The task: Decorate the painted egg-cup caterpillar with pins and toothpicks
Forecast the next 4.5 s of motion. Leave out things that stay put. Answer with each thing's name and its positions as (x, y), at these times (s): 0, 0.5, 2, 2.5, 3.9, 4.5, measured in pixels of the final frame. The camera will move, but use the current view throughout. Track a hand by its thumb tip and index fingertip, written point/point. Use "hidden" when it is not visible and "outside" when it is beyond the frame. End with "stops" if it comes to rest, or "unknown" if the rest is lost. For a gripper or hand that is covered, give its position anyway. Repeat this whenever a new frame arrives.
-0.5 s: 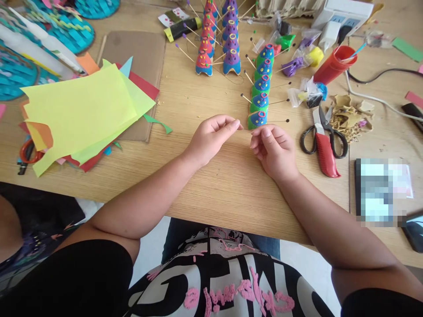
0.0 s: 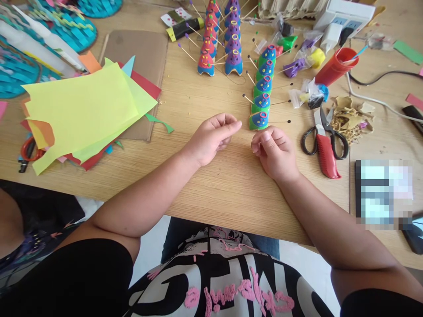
left hand: (249, 118)/(235, 128) (243, 106)/(238, 133) (261, 153)/(239, 155) (261, 155)/(238, 155) (261, 163)/(236, 159) (263, 166)/(237, 160)
right hand: (262, 132)/(257, 143) (251, 140)/(258, 144) (249, 155)/(253, 154) (248, 157)/(253, 156) (247, 161)/(253, 159) (249, 163)/(255, 161)

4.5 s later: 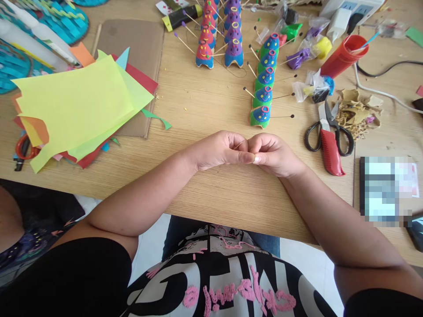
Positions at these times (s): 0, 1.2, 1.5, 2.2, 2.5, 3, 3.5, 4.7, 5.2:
left hand: (265, 164)/(237, 157) (246, 132)/(245, 131) (244, 134)/(245, 135) (242, 133)/(244, 135) (243, 134)/(244, 136) (252, 136)/(245, 140) (260, 130)/(246, 140) (260, 129)/(243, 141) (254, 128)/(246, 137)
right hand: (250, 160)/(256, 158) (253, 133)/(251, 132) (250, 134)/(251, 135) (249, 131)/(251, 138) (248, 133)/(250, 138) (251, 138)/(249, 140) (254, 135)/(251, 136) (256, 132)/(252, 135) (256, 131)/(251, 134)

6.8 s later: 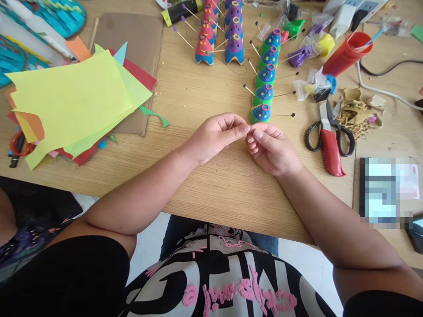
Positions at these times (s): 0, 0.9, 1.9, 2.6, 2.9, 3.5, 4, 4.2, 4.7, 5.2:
thin wooden toothpick: (251, 128) (249, 122) (256, 125) (261, 127) (254, 130) hidden hidden hidden (249, 130) (251, 125)
left hand: (257, 123)/(244, 134) (244, 114)/(244, 121) (245, 109)/(253, 116) (258, 136)/(260, 124) (255, 136)/(260, 128) (256, 123)/(252, 129) (261, 133)/(258, 139) (261, 135)/(257, 140) (245, 108)/(246, 120) (246, 109)/(249, 123)
right hand: (253, 131)/(251, 130) (256, 118)/(250, 125) (260, 124)/(262, 125) (271, 117)/(263, 130) (257, 126)/(254, 134) (243, 138)/(242, 126) (249, 137)/(246, 132) (248, 138)/(245, 135) (248, 134)/(250, 136) (255, 127)/(253, 133)

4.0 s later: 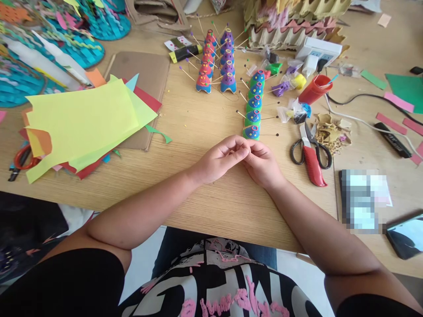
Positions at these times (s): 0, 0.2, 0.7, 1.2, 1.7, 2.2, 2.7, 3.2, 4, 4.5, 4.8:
left hand: (251, 150)/(248, 155) (251, 152)/(248, 155) (237, 130)/(238, 138) (238, 131)/(241, 141) (242, 138)/(245, 140) (240, 137)/(245, 136) (243, 139)/(243, 141) (241, 136)/(243, 140) (239, 137)/(236, 140) (242, 138)/(242, 132) (244, 143)/(244, 138)
right hand: (241, 153)/(239, 148) (240, 153)/(238, 151) (240, 151)/(242, 151) (245, 145)/(244, 149) (244, 145)/(244, 149) (246, 144)/(245, 149) (245, 144)/(242, 150) (245, 144)/(243, 148) (241, 147)/(240, 148) (245, 142)/(246, 147) (245, 142)/(246, 147)

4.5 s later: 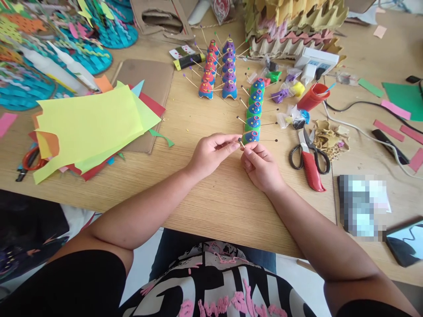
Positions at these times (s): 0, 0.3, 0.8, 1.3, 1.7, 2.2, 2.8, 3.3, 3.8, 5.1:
left hand: (241, 143)/(242, 137) (244, 148)/(244, 143) (241, 142)/(241, 143) (240, 143)/(242, 141) (241, 141)/(238, 143) (239, 139)/(236, 143) (238, 138)/(237, 142) (243, 146)/(239, 145) (233, 130)/(232, 137) (242, 142)/(242, 156)

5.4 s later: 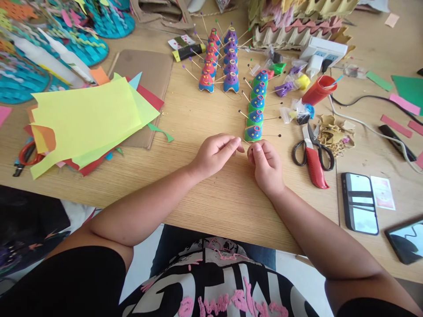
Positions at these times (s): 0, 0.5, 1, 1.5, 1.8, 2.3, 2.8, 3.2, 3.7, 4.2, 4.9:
thin wooden toothpick: (250, 140) (249, 145) (248, 149) (247, 147) (247, 143) (247, 148) (246, 147) (248, 140) (247, 144) stops
left hand: (244, 136)/(243, 153) (246, 148)/(249, 143) (247, 151)/(249, 147) (244, 148)/(244, 149) (241, 142)/(242, 142) (246, 149)/(247, 146) (244, 147)/(242, 149) (240, 133)/(242, 134) (248, 144)/(246, 144) (248, 143)/(244, 145) (243, 135)/(245, 144)
right hand: (254, 142)/(250, 157) (252, 143)/(250, 154) (251, 144)/(246, 156) (247, 146)/(246, 153) (251, 143)/(249, 149) (248, 145)/(246, 153) (249, 144)/(247, 151) (253, 146)/(249, 156) (253, 151)/(250, 163) (251, 152)/(250, 165) (256, 148)/(254, 163)

